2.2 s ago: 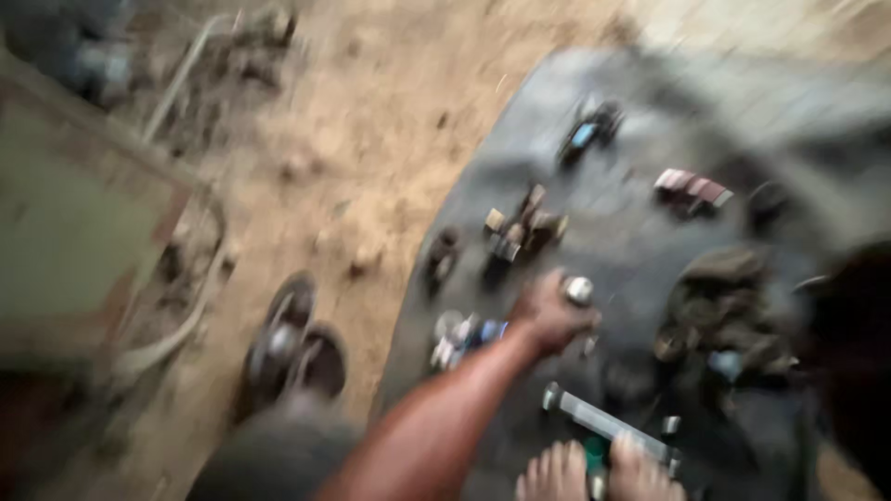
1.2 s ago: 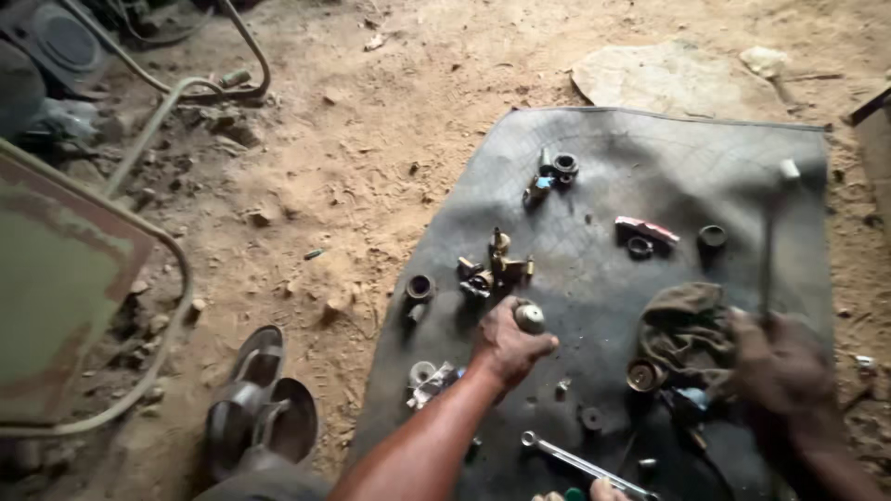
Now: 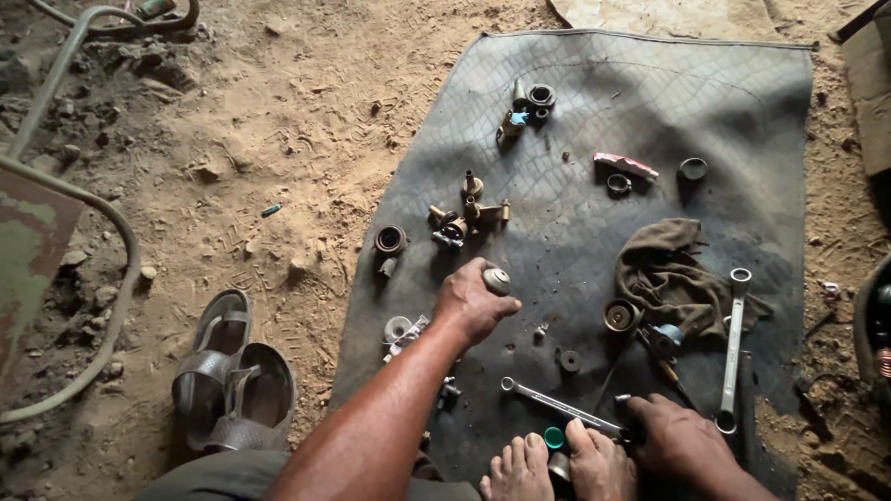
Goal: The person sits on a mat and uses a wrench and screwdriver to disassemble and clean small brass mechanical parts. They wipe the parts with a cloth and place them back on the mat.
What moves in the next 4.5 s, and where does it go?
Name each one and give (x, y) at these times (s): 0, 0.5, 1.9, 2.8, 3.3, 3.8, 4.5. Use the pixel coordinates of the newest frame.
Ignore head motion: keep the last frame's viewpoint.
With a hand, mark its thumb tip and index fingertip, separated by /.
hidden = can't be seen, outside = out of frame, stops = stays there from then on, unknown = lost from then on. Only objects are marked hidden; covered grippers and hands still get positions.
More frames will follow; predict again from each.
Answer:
round metal valve body with brass pipe: (497, 280) (493, 279) (521, 293) (535, 306) (548, 313) stops
left hand: (517, 305)/(496, 279) (516, 302)/(494, 277) (540, 321)/(522, 294) (544, 328)/(531, 305) (545, 332)/(539, 314) (545, 326)/(539, 311) (554, 339)/(544, 312)
right hand: (633, 447)/(629, 401) (668, 365)/(688, 349) (682, 310)/(709, 297) (579, 307)/(574, 315) (578, 306)/(575, 314) (573, 311)/(573, 319) (574, 309)/(580, 306)

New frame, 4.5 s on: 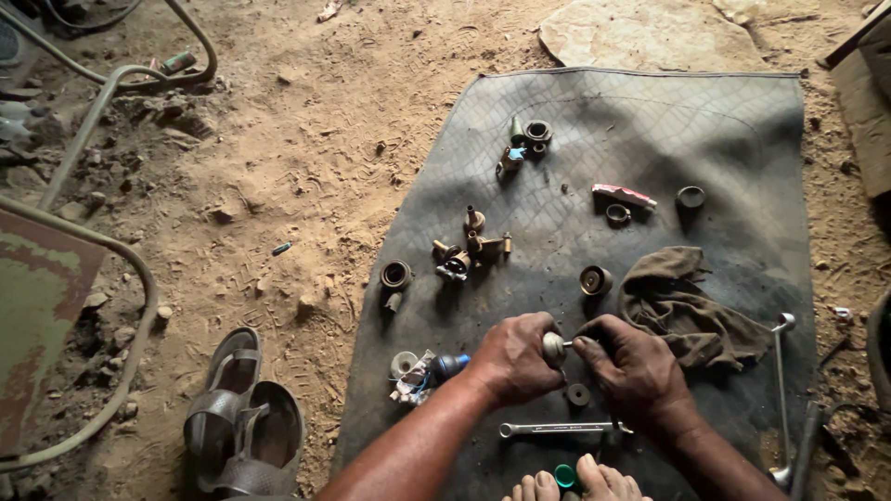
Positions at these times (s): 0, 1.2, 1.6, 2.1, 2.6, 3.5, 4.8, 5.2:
round metal valve body with brass pipe: (553, 347) (558, 363) (552, 329) (557, 352) (555, 344) (538, 330) (530, 346) (531, 342)
long ring wrench: (782, 399) (782, 399) (782, 399) (782, 399) (782, 399) (792, 345) (667, 258) (674, 234)
L-shaped hex key: (571, 344) hidden (577, 317) (581, 312) (580, 305) (550, 293) (546, 309) (546, 307)
left hand: (561, 372)/(550, 344) (575, 385)/(565, 353) (569, 353)/(563, 317) (569, 330)/(581, 323) (561, 316)/(579, 324) (538, 299)/(554, 315) (536, 316)/(547, 335) (537, 313)/(547, 332)
right hand: (580, 341)/(585, 337) (580, 356)/(588, 352) (592, 328)/(574, 318) (588, 317)/(583, 320) (601, 307)/(590, 308) (743, 348)/(780, 357) (650, 318)/(640, 281) (648, 329)/(641, 289)

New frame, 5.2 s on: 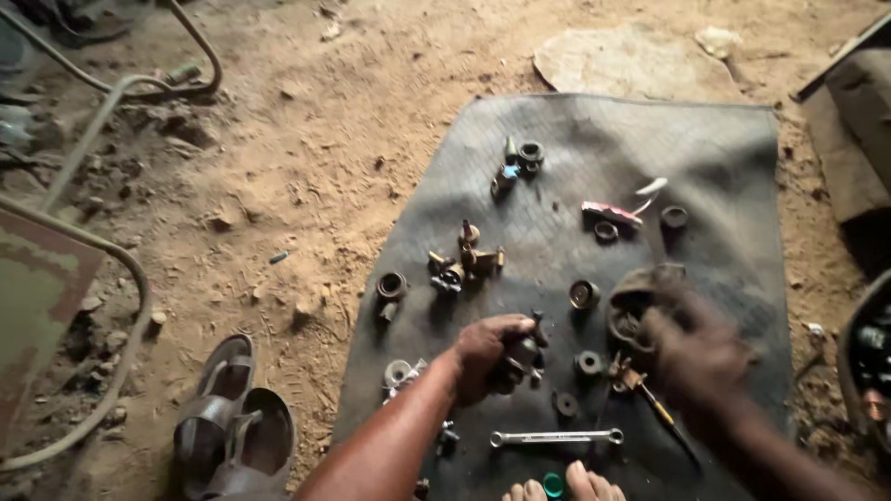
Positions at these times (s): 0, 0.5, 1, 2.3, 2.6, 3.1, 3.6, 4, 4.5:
round metal valve body with brass pipe: (522, 354) (522, 372) (564, 394) (549, 361) (537, 365) (551, 347) (536, 372) (546, 392) (550, 392)
long ring wrench: (657, 250) (570, 352) (603, 356) (644, 409) stops
L-shaped hex key: (537, 319) (540, 346) hidden hidden hidden hidden hidden hidden hidden
left hand: (528, 325)/(538, 343) (533, 342)/(543, 362) (575, 355)/(585, 372) (560, 389)/(569, 347) (560, 401)/(553, 350) (558, 374)/(549, 330) (540, 385)/(526, 370) (547, 412)/(540, 393) (546, 406)/(540, 387)
right hand: (634, 342)/(628, 304) (605, 398)/(594, 356) (590, 358)/(576, 383) (549, 400)/(522, 421) (556, 388)/(549, 414) (576, 356)/(570, 346) (557, 357)/(561, 374) (559, 380)/(566, 390) (559, 373)/(567, 394)

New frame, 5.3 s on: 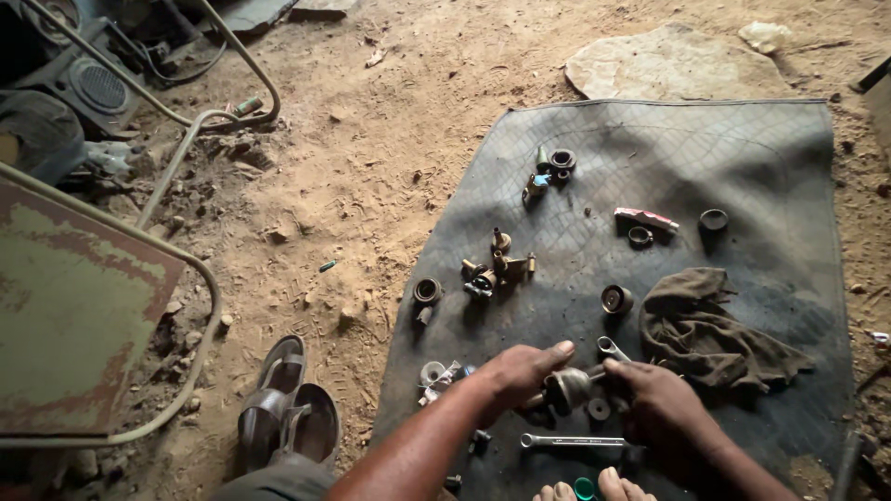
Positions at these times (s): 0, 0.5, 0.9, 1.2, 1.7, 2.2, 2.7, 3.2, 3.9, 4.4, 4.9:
round metal valve body with brass pipe: (567, 390) (515, 309) (530, 315) (534, 339) (531, 348) (519, 337) (522, 344) (530, 349) (537, 347) (548, 342) (542, 338)
L-shaped hex key: (599, 373) (551, 266) (558, 273) (568, 293) (552, 296) (547, 295) (559, 293) (570, 302) (579, 302) (588, 306) (589, 311)
small metal screw: hidden (568, 380) (569, 382) (565, 375) (558, 364) (550, 350) (535, 351) (532, 354) stops
left hand: (571, 346)/(572, 386) (514, 277)/(525, 311) (522, 286)/(535, 307) (528, 309)/(536, 315) (542, 309)/(538, 313) (525, 296)/(535, 315) (537, 299)/(536, 319) (551, 308)/(545, 336) (556, 311)/(548, 327) (565, 310)/(555, 320) (554, 296)/(558, 314)
right hand: (610, 356)/(597, 373) (669, 343)/(669, 342) (583, 408)/(576, 388) (575, 385)/(570, 375) (579, 355)/(578, 352) (567, 351)/(565, 347) (555, 357)/(552, 347) (554, 362)/(555, 351) (557, 358)/(557, 355) (570, 343)/(557, 369) (554, 357)/(560, 371)

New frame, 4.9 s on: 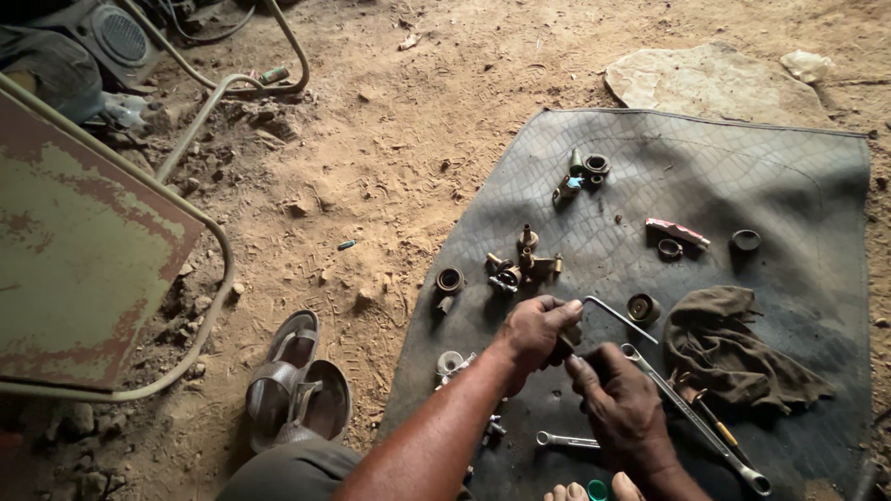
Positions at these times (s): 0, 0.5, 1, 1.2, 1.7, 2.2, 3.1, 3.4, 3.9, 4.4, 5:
round metal valve body with brass pipe: (567, 338) (572, 341) (574, 340) (575, 341) (575, 341) (574, 343) (542, 314) (530, 308) (527, 313) (538, 322) (539, 324)
long ring wrench: (693, 419) (693, 419) (693, 419) (693, 419) (693, 419) (693, 419) (693, 419) (693, 419) (701, 405) (680, 405) (689, 420)
L-shaped hex key: (617, 316) (626, 327) (630, 330) (630, 332) (629, 333) (629, 335) (590, 288) (581, 294) stops
yellow and black screwdriver: (723, 431) (723, 431) (723, 431) (723, 431) (723, 431) (723, 431) (723, 431) (723, 431) (723, 431) (723, 431) (615, 404)
small metal screw: (572, 356) (578, 364) (579, 366) hidden hidden hidden (547, 332) hidden hidden hidden hidden
left hand: (583, 297)/(584, 316) (588, 301)/(593, 324) (591, 301)/(596, 325) (589, 303)/(595, 326) (586, 304)/(591, 328) (583, 307)/(586, 330) (551, 274)/(552, 298) (561, 319)/(545, 302) (546, 300)/(542, 310) (546, 289)/(549, 316) (540, 287)/(546, 318)
right hand: (575, 358)/(578, 373) (571, 366)/(582, 377) (569, 366)/(579, 381) (569, 366)/(578, 377) (569, 367)/(579, 382) (566, 369)/(578, 387) (652, 425)/(683, 415) (622, 434)/(651, 444) (639, 416)/(662, 418) (699, 401)/(717, 408) (614, 381)/(597, 383)

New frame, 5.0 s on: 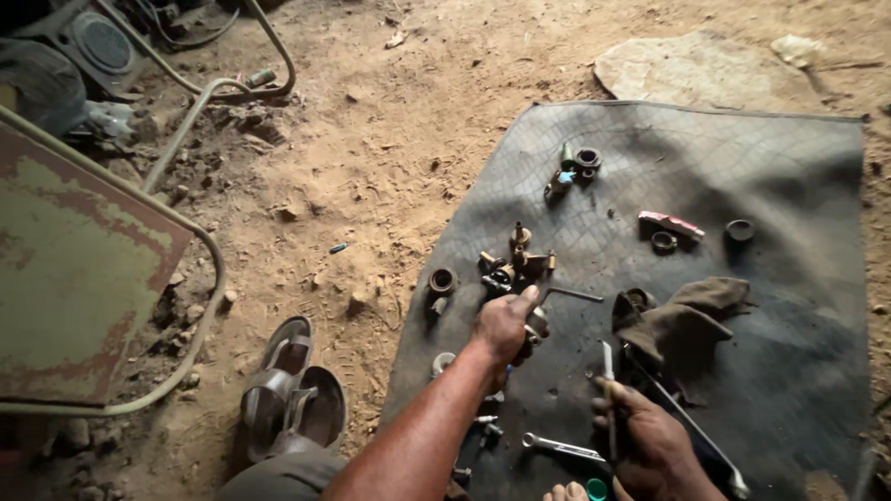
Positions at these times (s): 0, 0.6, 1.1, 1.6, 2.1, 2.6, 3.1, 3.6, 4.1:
round metal valve body with brass pipe: (535, 323) (532, 326) (536, 333) (552, 329) (540, 355) (550, 369) (542, 371) (556, 386) (547, 365)
L-shaped hex key: (572, 294) (576, 304) (581, 316) (604, 335) (572, 350) (577, 361) (577, 360) (588, 373) (589, 347)
yellow and black screwdriver: (611, 404) (566, 382) (568, 387) (575, 392) (567, 408) (574, 401) (582, 406) (588, 426) (576, 386)
left hand: (534, 285)/(541, 316) (537, 288)/(539, 313) (543, 301)/(545, 317) (568, 324)/(561, 326) (552, 375)/(538, 341) (556, 385)/(549, 357) (558, 364)/(555, 353) (570, 359)/(575, 370) (563, 332)/(564, 352)
right hand: (612, 377)/(595, 380) (577, 390)/(575, 388) (577, 388)/(577, 398) (574, 393)/(575, 395) (607, 404)/(619, 395) (592, 384)/(599, 367) (594, 380)/(597, 370) (605, 398)/(611, 385) (575, 405)/(582, 396)

